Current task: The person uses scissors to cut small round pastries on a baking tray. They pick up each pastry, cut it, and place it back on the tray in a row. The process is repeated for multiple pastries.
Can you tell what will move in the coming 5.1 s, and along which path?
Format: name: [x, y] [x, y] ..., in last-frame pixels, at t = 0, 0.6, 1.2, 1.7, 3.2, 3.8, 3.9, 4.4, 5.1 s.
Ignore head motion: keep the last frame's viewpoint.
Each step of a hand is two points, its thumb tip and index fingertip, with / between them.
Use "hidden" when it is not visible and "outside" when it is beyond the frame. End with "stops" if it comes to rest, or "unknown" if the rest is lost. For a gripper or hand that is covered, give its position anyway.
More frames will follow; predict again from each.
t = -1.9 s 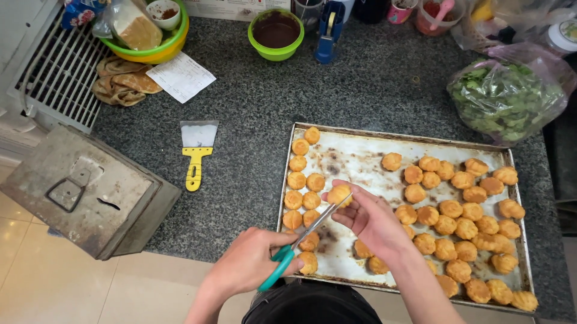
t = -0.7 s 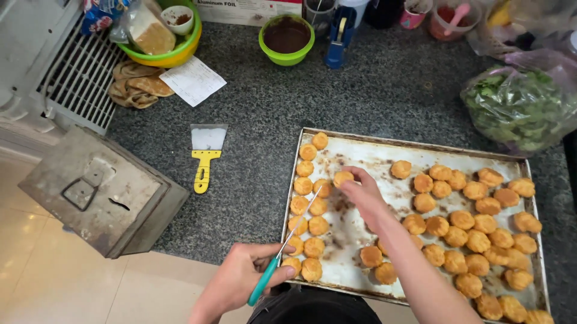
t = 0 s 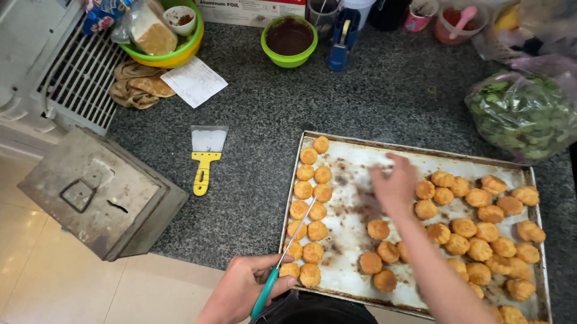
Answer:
teal-handled scissors: [280, 262] [288, 264] [294, 270] [292, 269] [284, 258] [287, 256] [287, 257] [295, 257] [295, 255]
round golden pastry: [388, 183] [379, 185] [352, 207] [352, 207] [335, 203] [328, 159] stops
round golden pastry: [425, 190] [425, 190] [425, 190] [425, 190] [425, 190] [425, 190] [425, 190] [423, 189] [360, 191]
left hand: [293, 282]/[295, 261] [303, 282]/[307, 264] [305, 294]/[313, 268] [301, 292]/[304, 268] [298, 277]/[301, 260] [300, 276]/[302, 260] [301, 276]/[302, 260] [307, 276]/[310, 261] [307, 277]/[311, 257]
right hand: [371, 166]/[383, 156] [379, 193]/[376, 170] [365, 204]/[343, 191] [362, 200]/[342, 189] [341, 197]/[333, 180] [333, 163]/[339, 149] [345, 161]/[349, 149] [412, 191]/[431, 181] [361, 198]/[359, 177]

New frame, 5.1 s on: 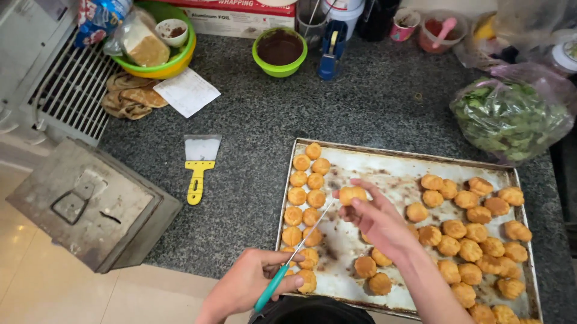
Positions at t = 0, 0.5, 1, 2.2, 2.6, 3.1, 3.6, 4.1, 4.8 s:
teal-handled scissors: [289, 260] [290, 265] [291, 265] [293, 265] [296, 269] [286, 260] [296, 259] [295, 269] [289, 278]
round golden pastry: [352, 195] [344, 203] [339, 206] [336, 216] [337, 214] [354, 161] [331, 152] stops
round golden pastry: [370, 231] [370, 231] [370, 231] [370, 231] [370, 231] [370, 231] [370, 231] [373, 232] [362, 213]
left hand: [302, 282]/[306, 262] [300, 290]/[303, 265] [301, 289]/[304, 268] [302, 288]/[297, 280] [306, 291]/[311, 271] [299, 280]/[302, 262] [305, 280]/[307, 264] [307, 288]/[309, 273] [299, 302]/[307, 282]
right hand: [353, 202]/[350, 181] [356, 195]/[333, 189] [352, 198]/[330, 191] [343, 209]/[321, 204] [343, 208]/[324, 200] [350, 166]/[355, 156] [352, 158]/[355, 151] [379, 221]/[385, 215] [370, 216]/[359, 198]

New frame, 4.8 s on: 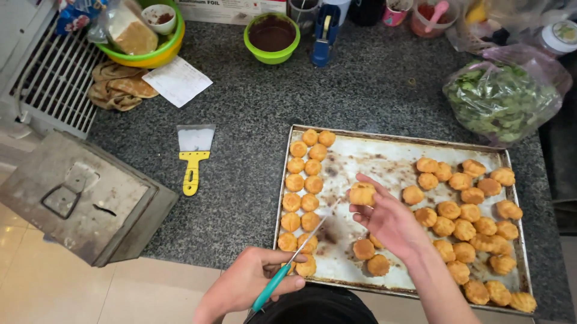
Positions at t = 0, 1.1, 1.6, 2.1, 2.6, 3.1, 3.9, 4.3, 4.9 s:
teal-handled scissors: [291, 260] [293, 259] [295, 261] [291, 263] [298, 274] [298, 283] [283, 294] [310, 302] [311, 301]
round golden pastry: [362, 194] [335, 208] [334, 210] [338, 216] [329, 263] [327, 272] stops
round golden pastry: [363, 249] [363, 249] [363, 249] [363, 249] [363, 249] [361, 250] [351, 231] [366, 224] [363, 229]
left hand: [303, 282]/[309, 263] [300, 281]/[298, 273] [301, 284]/[295, 280] [304, 286]/[307, 268] [314, 293]/[314, 277] [314, 305]/[314, 287] [297, 319]/[302, 297] outside/[329, 301] outside/[327, 295]
right hand: [370, 197]/[358, 180] [344, 202]/[326, 194] [341, 201]/[322, 197] [343, 210]/[331, 205] [326, 273]/[330, 255] [349, 261]/[355, 251] [352, 236]/[358, 226] [380, 216]/[361, 214] [376, 219]/[349, 213]

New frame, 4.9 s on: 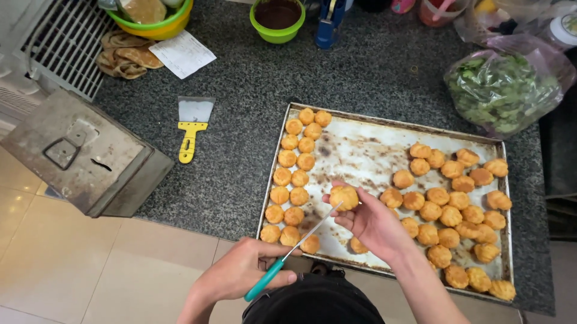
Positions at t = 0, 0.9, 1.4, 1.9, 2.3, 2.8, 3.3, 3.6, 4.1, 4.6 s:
round golden pastry: [343, 197] [340, 212] [337, 216] [332, 215] [313, 222] stops
round golden pastry: [366, 217] [366, 217] [366, 217] [366, 217] [366, 217] [362, 218] [352, 198] [346, 202] [347, 203] [339, 211]
left hand: [297, 279]/[302, 255] [299, 282]/[303, 262] [301, 288]/[305, 269] [297, 277]/[300, 258] [293, 277]/[296, 260] [299, 273]/[302, 257] [298, 277]/[303, 260] [300, 288]/[307, 263] [296, 284]/[302, 259] [301, 284]/[307, 257]
right hand: [358, 189]/[333, 184] [350, 202]/[332, 194] [347, 203]/[324, 202] [331, 222]/[328, 202] [312, 230]/[318, 214] [354, 226]/[359, 205] [359, 197]/[354, 191] [356, 194]/[336, 188] [359, 192]/[338, 187] [347, 200]/[324, 199]

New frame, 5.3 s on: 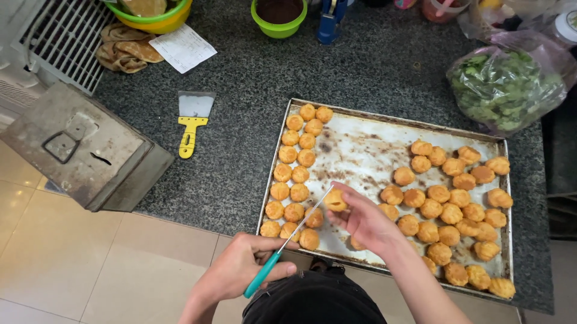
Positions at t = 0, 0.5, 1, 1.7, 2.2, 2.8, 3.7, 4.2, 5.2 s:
teal-handled scissors: [281, 249] [279, 247] [284, 247] [290, 257] [286, 256] [292, 255] [279, 246] [280, 242] [292, 244]
round golden pastry: [335, 200] [316, 198] stops
round golden pastry: [357, 243] [357, 243] [355, 238] [352, 194] [346, 197] [337, 205] [330, 178] [317, 177] [317, 177]
round golden pastry: [388, 213] [388, 213] [388, 213] [388, 213] [388, 213] [388, 213] [388, 213] [388, 213] [387, 199]
left hand: [295, 268]/[299, 251] [292, 266]/[295, 248] [296, 265]/[301, 248] [303, 278]/[312, 256] [297, 276]/[301, 254] [301, 277]/[306, 252] [292, 266]/[295, 248] [293, 262]/[295, 245] [305, 264]/[308, 248]
right hand: [340, 197]/[331, 186] [313, 202]/[321, 185] [343, 245]/[356, 225] [368, 185]/[341, 182] [357, 188]/[337, 180] [347, 193]/[322, 195] [324, 181]/[331, 171] [334, 182]/[337, 171] [388, 205]/[385, 183]

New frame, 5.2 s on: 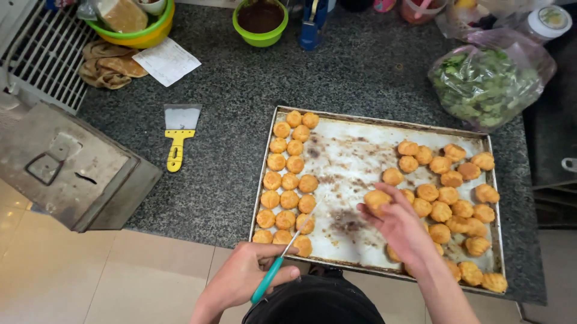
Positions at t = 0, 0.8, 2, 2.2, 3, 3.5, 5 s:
teal-handled scissors: [284, 253] [290, 266] [288, 260] [287, 260] [270, 237] [273, 239] [250, 237]
round golden pastry: [378, 202] [351, 200] [330, 211] [330, 209] [318, 161] [313, 164] [313, 164]
round golden pastry: [381, 196] [381, 196] [381, 196] [381, 196] [381, 196] [378, 192] [306, 179]
left hand: [297, 273]/[300, 256] [302, 289]/[309, 263] [297, 283]/[304, 256] [297, 283]/[302, 263] [285, 252]/[286, 234] [288, 255]/[290, 239] [256, 254]/[268, 240]
right hand: [378, 207]/[374, 185] [365, 188]/[337, 188] [338, 197]/[313, 197] [337, 195]/[313, 196] [316, 162]/[320, 154] [373, 178]/[378, 173] [326, 176]/[306, 170]

